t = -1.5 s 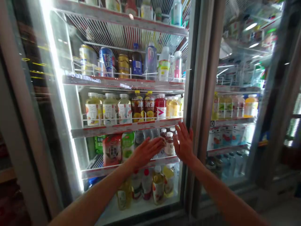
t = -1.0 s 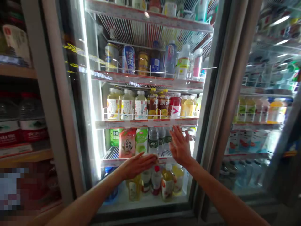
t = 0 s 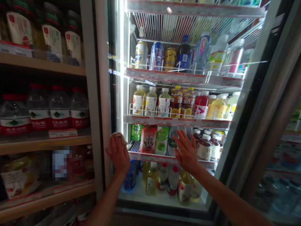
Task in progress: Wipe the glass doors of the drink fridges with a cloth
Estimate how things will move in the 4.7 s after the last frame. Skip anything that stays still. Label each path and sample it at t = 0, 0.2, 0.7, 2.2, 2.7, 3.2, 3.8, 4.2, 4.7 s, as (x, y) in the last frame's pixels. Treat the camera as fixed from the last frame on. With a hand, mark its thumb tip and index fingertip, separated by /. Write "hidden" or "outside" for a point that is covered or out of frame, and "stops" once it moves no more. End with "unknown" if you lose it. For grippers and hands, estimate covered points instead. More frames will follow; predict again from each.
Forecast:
small beige cloth: (118, 138) (136, 137) (140, 128) (121, 107) (155, 109) (171, 113) (187, 105) (206, 113) (227, 113)
left hand: (124, 145)/(118, 137) (140, 149)/(138, 139) (142, 140)/(142, 130) (133, 117)/(123, 106) (156, 120)/(156, 108) (167, 124)/(173, 113) (183, 121)/(190, 109) (196, 125)/(208, 116) (219, 124)/(229, 116)
right hand: (176, 147)/(174, 135) (173, 146)/(172, 134) (182, 135)/(184, 124) (193, 133)/(198, 120) (196, 133)/(202, 120) (200, 133)/(207, 120) (214, 134)/(224, 121) (223, 135)/(233, 121) unknown

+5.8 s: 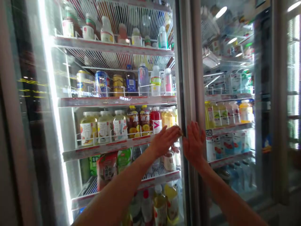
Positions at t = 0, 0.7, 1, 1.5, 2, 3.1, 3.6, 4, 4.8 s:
small beige cloth: (179, 132) (129, 118) (84, 115) (89, 111) (111, 94) (181, 107) (179, 102) (137, 86) (38, 72)
left hand: (170, 140)/(178, 132) (122, 130)/(126, 119) (90, 128)/(86, 114) (87, 122)/(88, 110) (118, 112)/(118, 99) (175, 115)/(183, 109) (169, 108)/(179, 102) (136, 100)/(141, 90) (56, 86)/(48, 73)
right hand: (185, 137)/(189, 125) (157, 130)/(158, 116) (146, 127)/(147, 113) (142, 127)/(141, 113) (157, 125)/(158, 111) (183, 123)/(187, 110) (184, 122)/(188, 108) (162, 112)/(164, 96) (137, 108)/(134, 91)

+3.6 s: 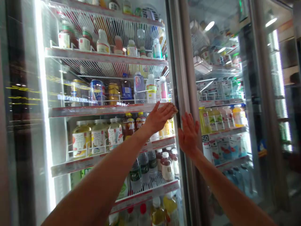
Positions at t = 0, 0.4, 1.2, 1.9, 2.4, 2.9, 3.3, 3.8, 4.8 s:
small beige cloth: (174, 109) (132, 95) (29, 84) (77, 93) (120, 82) (107, 85) (97, 86) (162, 80) (159, 81)
left hand: (165, 116)/(174, 109) (131, 108)/(136, 98) (48, 97)/(40, 84) (87, 105)/(74, 87) (74, 116)/(63, 97) (73, 115)/(63, 97) stops
right hand: (180, 129)/(183, 115) (157, 120)/(159, 105) (132, 117)/(129, 101) (79, 102)/(75, 89) (118, 94)/(115, 82) unknown

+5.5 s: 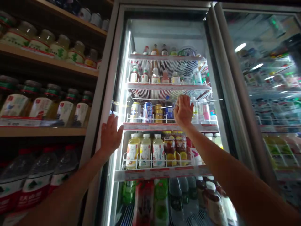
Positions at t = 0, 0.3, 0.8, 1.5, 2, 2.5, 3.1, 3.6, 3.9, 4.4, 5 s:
small beige cloth: (181, 100) (137, 96) (142, 107) (167, 107) (225, 113) (181, 112) (185, 112) (208, 112) (162, 111) (193, 110) (118, 118)
left hand: (122, 125)/(118, 116) (115, 126)/(112, 117) (121, 123)/(116, 114) (150, 125)/(144, 115) (159, 127)/(154, 115) (175, 133)/(173, 121) (170, 136)/(167, 123) (145, 135)/(141, 122) (145, 135)/(140, 122) (141, 134)/(134, 123) (109, 137)/(101, 126)
right hand: (174, 107)/(176, 95) (135, 107)/(132, 97) (142, 120)/(136, 111) (166, 118)/(163, 106) (219, 119)/(222, 110) (181, 123)/(178, 112) (183, 123)/(182, 111) (201, 119)/(205, 107) (160, 124)/(158, 112) (188, 119)/(191, 107) (117, 130)/(111, 123)

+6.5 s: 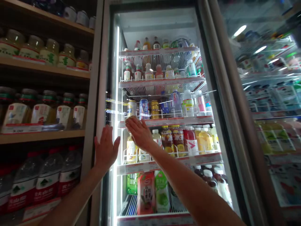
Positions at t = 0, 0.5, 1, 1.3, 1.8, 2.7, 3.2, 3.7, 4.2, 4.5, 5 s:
small beige cloth: (132, 120) (210, 113) (155, 116) (121, 126) (158, 123) (168, 127) (127, 141) (200, 134) (176, 139) (147, 141) (148, 143)
left hand: (118, 137)/(112, 127) (145, 136)/(140, 125) (131, 138)/(126, 128) (115, 141)/(110, 132) (143, 143)/(139, 131) (151, 148)/(145, 135) (120, 156)/(113, 144) (155, 156)/(149, 142) (152, 159)/(147, 145) (128, 161)/(121, 149) (131, 167)/(125, 153)
right hand: (133, 133)/(126, 125) (206, 122)/(206, 111) (152, 129)/(149, 117) (121, 140)/(115, 132) (157, 137)/(153, 127) (164, 140)/(163, 128) (129, 155)/(123, 147) (197, 147)/(195, 134) (173, 153)/(173, 139) (145, 157)/(141, 144) (149, 157)/(143, 148)

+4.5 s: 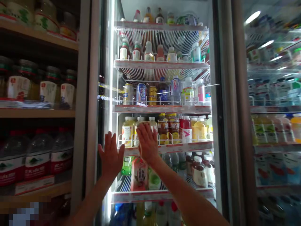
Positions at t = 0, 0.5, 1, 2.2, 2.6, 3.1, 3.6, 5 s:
small beige cloth: (142, 126) (144, 128) hidden (188, 136) (198, 140) (122, 150) (185, 149) (184, 161)
left hand: (122, 145)/(115, 132) (125, 150)/(119, 136) (148, 148)/(137, 135) (152, 158)/(147, 143) (159, 161)/(155, 147) (115, 165)/(107, 152) (155, 168)/(151, 153) (148, 184)/(146, 170)

